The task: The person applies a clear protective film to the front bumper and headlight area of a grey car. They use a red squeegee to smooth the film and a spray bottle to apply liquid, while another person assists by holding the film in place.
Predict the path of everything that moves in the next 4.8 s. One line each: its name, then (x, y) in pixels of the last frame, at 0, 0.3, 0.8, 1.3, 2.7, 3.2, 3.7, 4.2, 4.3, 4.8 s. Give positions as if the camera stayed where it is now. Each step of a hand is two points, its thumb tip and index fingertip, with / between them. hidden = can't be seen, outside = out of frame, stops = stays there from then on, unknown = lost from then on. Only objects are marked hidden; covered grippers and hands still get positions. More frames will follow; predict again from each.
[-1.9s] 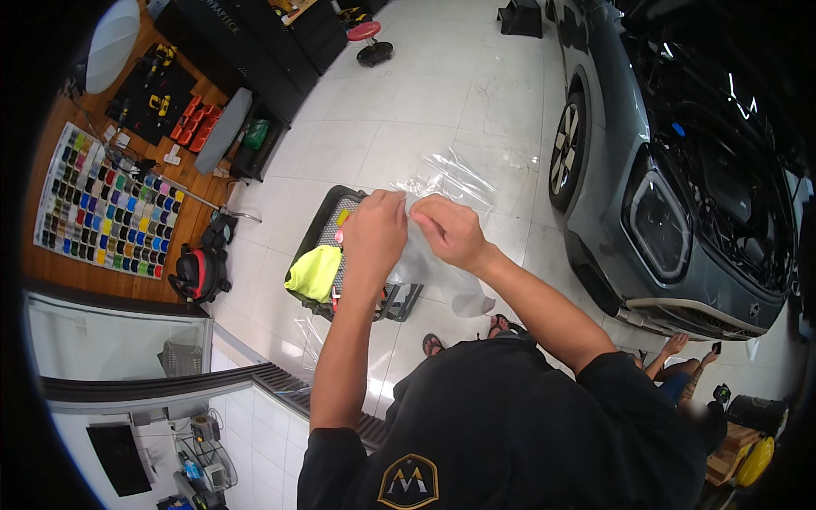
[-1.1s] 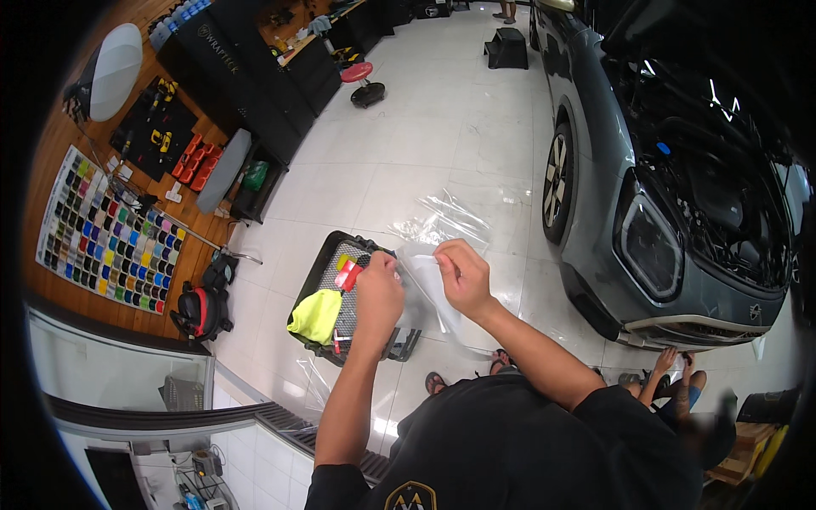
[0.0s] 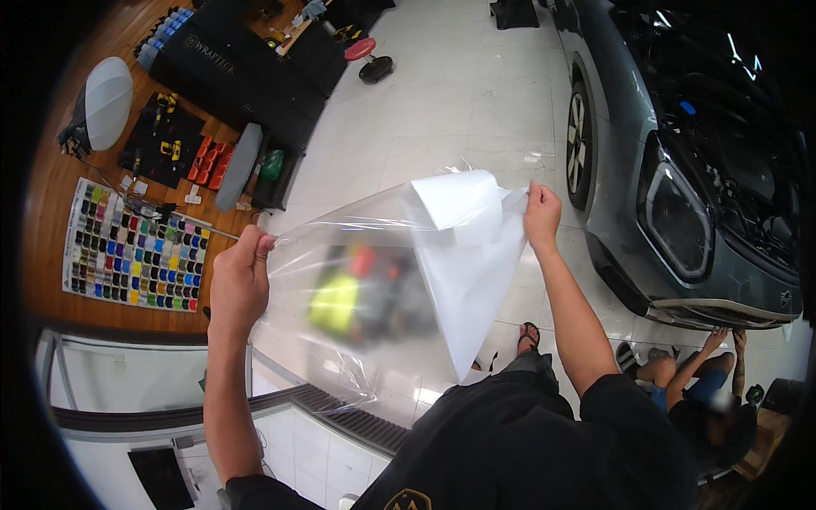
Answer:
clear protective film sheet: (363, 300) (382, 289) (379, 299) (396, 245) (341, 228) (333, 246) (454, 296) (452, 301) (452, 308) (497, 341)
white backing liner: (469, 261) (474, 249) (478, 259) (581, 234) (537, 241) (553, 241) (523, 242) (562, 243) (563, 252) (595, 304)
left hand: (271, 238)/(266, 246) (309, 270)/(291, 242) (302, 273)/(292, 233) (162, 363)/(101, 262) (123, 374)/(65, 273) (118, 385)/(59, 282) (238, 429)/(170, 338) (237, 427)/(181, 352) (243, 415)/(188, 345) (307, 406)/(272, 349)
right hand: (532, 183)/(527, 199) (527, 186)/(526, 203) (539, 192)/(540, 210) (618, 134)/(611, 161) (608, 128)/(610, 161) (607, 126)/(611, 161) (549, 166)/(540, 188) (563, 182)/(550, 201) (575, 187)/(563, 207) (637, 209)/(621, 226)

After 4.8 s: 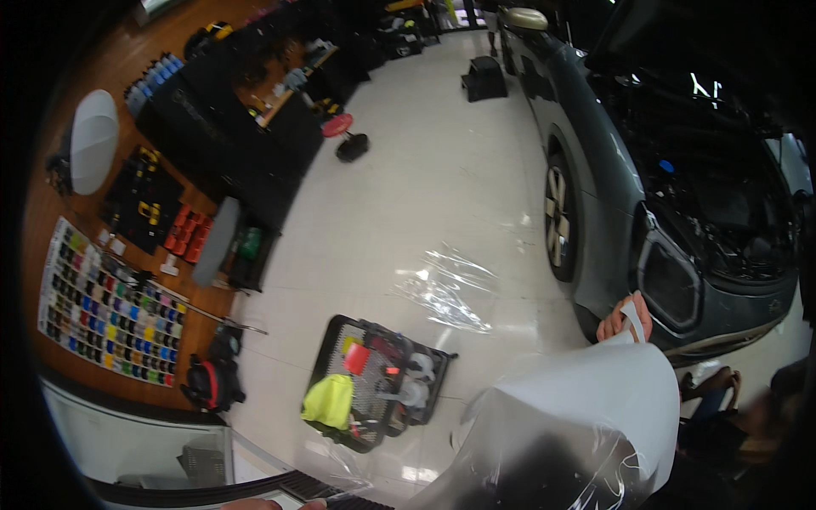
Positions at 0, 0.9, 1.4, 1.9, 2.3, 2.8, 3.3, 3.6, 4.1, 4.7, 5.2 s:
clear protective film sheet: (535, 459) (524, 430) (618, 450) (644, 455) (673, 480) (673, 479) (693, 463) (704, 458) (695, 454) (688, 461) (677, 467)
white backing liner: (606, 389) (557, 426) (598, 448) (611, 454) (611, 447) (614, 444) (622, 433) (621, 435) (587, 461) (596, 459) (596, 459)
left hand: outside/(312, 503) (560, 425)/(518, 418) (690, 441)/(663, 434) (705, 444)/(683, 440) (705, 446)/(685, 442) (704, 446)/(682, 443) (708, 446)/(693, 439) (704, 452)/(697, 447) (698, 440)/(689, 440) (690, 445)/(681, 444) (683, 461)/(675, 453)
right hand: (639, 293)/(626, 312) (620, 414)/(609, 415) (644, 467)/(642, 458) (651, 467)/(658, 460) (648, 472)/(640, 473) (647, 474)/(639, 474) (646, 471)/(640, 470) (641, 476)/(633, 475) (604, 507)/(595, 508) (602, 502)/(599, 503) (518, 500)/(518, 493)

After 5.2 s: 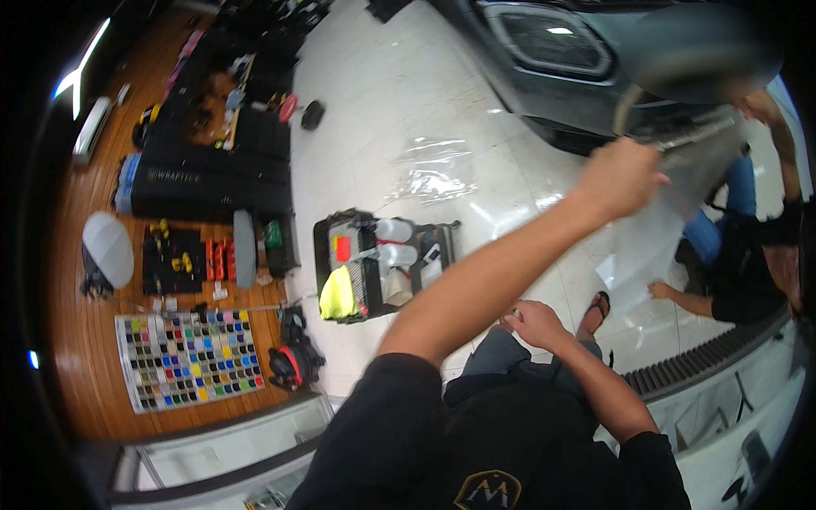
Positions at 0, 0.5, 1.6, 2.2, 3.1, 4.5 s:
clear protective film sheet: (669, 198) (610, 272) (664, 182) (663, 186) (647, 160) (516, 201)
spray bottle with black nozzle: (391, 229) (395, 227) (654, 365) (643, 316) (647, 329) (394, 289)
left hand: (670, 184)/(650, 176) (671, 210)/(667, 198) (617, 133)/(592, 118) (600, 140)/(576, 139) (575, 111)/(547, 118) (527, 157)/(497, 146)
right hand: (511, 312)/(516, 308) (394, 229)/(390, 216) (643, 355)/(660, 338) (634, 309)/(640, 303) (630, 324)/(636, 307) (495, 265)/(493, 267)

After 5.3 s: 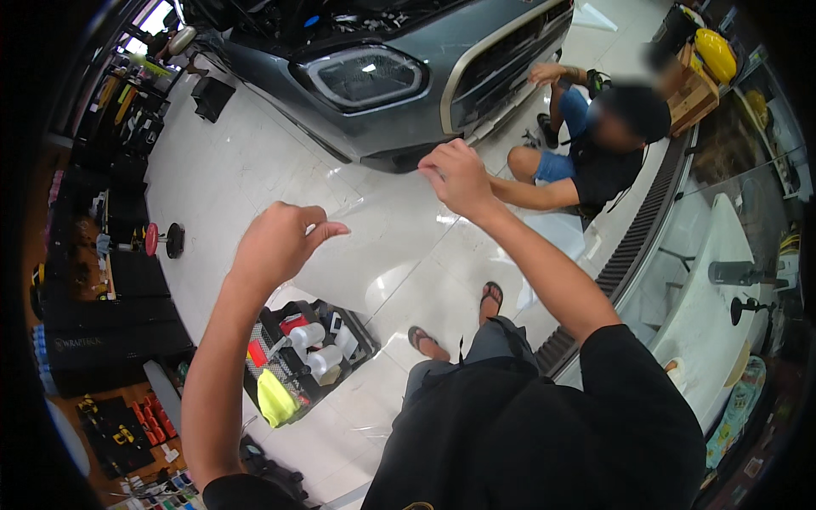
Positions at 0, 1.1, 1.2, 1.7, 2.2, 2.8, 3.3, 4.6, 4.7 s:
clear protective film sheet: (402, 236) (387, 132) (389, 128) (440, 55) (346, 16) (325, 81) (339, 86) (353, 80) (354, 80)
left hand: (339, 230)/(318, 231) (375, 53)/(382, 50) (381, 50)/(388, 46) outside outside (287, 48)/(295, 48) (280, 42)/(290, 44) (283, 62)/(283, 58) (289, 57)/(286, 56)
right hand: (426, 172)/(425, 169) (451, 155)/(464, 155) (453, 153)/(465, 153) (477, 73)/(486, 79) (294, 78)/(293, 75) (296, 117)/(304, 117) (409, 110)/(421, 103) (410, 81)/(432, 82) (417, 82)/(438, 84)

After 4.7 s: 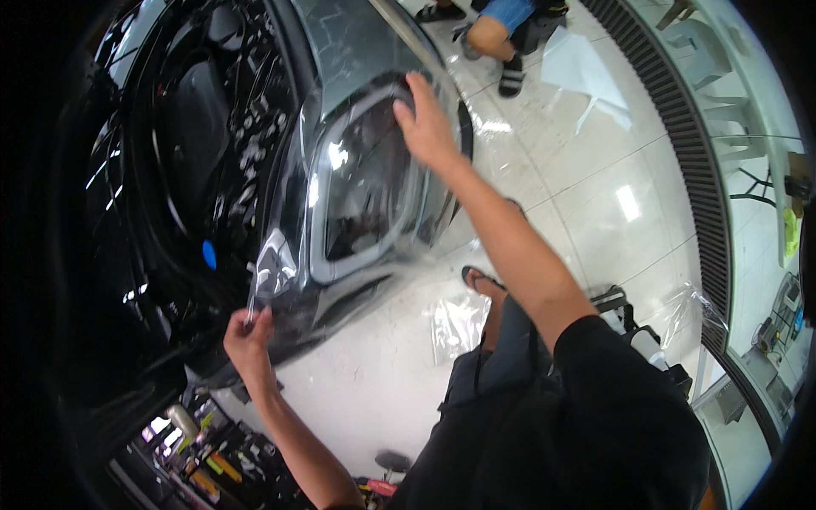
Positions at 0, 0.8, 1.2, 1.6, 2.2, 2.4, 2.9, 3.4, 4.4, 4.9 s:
clear protective film sheet: (354, 204) (341, 217) (336, 217) (349, 205) (353, 203) (345, 211) (350, 200) (353, 209) (342, 201) (359, 223)
left hand: (265, 312)/(261, 315) (238, 301)/(245, 299) (237, 294)/(242, 288) (266, 285)/(244, 269) (259, 295)/(244, 278) (250, 298)/(235, 278) (257, 275)/(244, 269) (259, 269)/(258, 266) (242, 286)/(237, 276) (374, 321)/(367, 318)
right hand: (397, 105)/(412, 75) (403, 157)/(419, 124) (427, 169)/(436, 133) (556, 251)/(559, 230) (615, 256)/(609, 253) (613, 237)/(607, 232) (630, 247)/(625, 245) (580, 350)/(579, 341) (555, 429)/(549, 430) (621, 411)/(621, 407)

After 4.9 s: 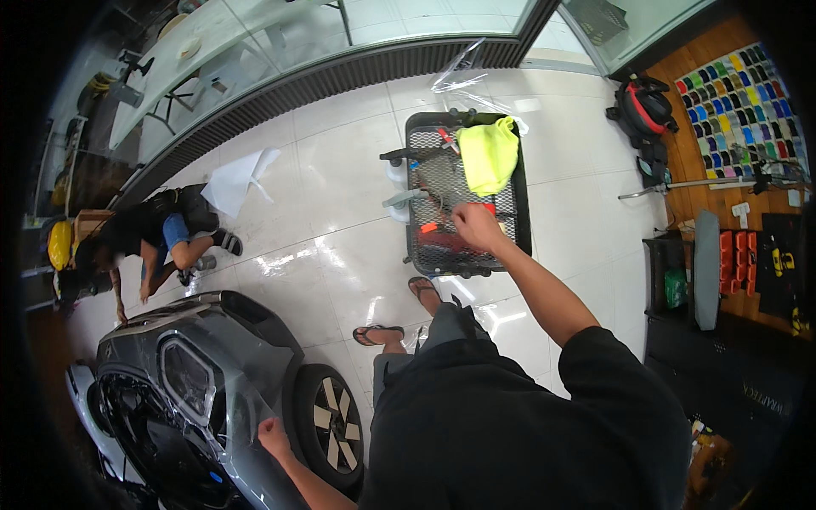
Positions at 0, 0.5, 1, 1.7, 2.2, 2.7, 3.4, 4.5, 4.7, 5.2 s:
clear protective film sheet: (223, 389) (208, 387) (208, 387) (208, 387) (217, 394) (211, 391) (205, 379) (203, 391) (204, 382) (208, 377)
spray bottle with black nozzle: (399, 166) (398, 169) (301, 372) (302, 424) (304, 421) (299, 435) (282, 446) (262, 454) (304, 446) (436, 293)
left hand: (272, 416)/(272, 419) (310, 440)/(299, 435) (312, 386)/(278, 377) (240, 437)/(245, 426) (219, 458)/(223, 462) (191, 432)/(186, 422) (182, 423)/(177, 422) (185, 437)/(184, 432) stops
right hand: (457, 214)/(457, 212) (392, 157)/(392, 151) (287, 390)/(260, 391) (291, 442)/(267, 437) (271, 433)/(255, 427) (285, 467)/(261, 472) (226, 445)/(216, 444) (244, 462)/(233, 460) (252, 446)/(235, 441) (429, 290)/(447, 265)

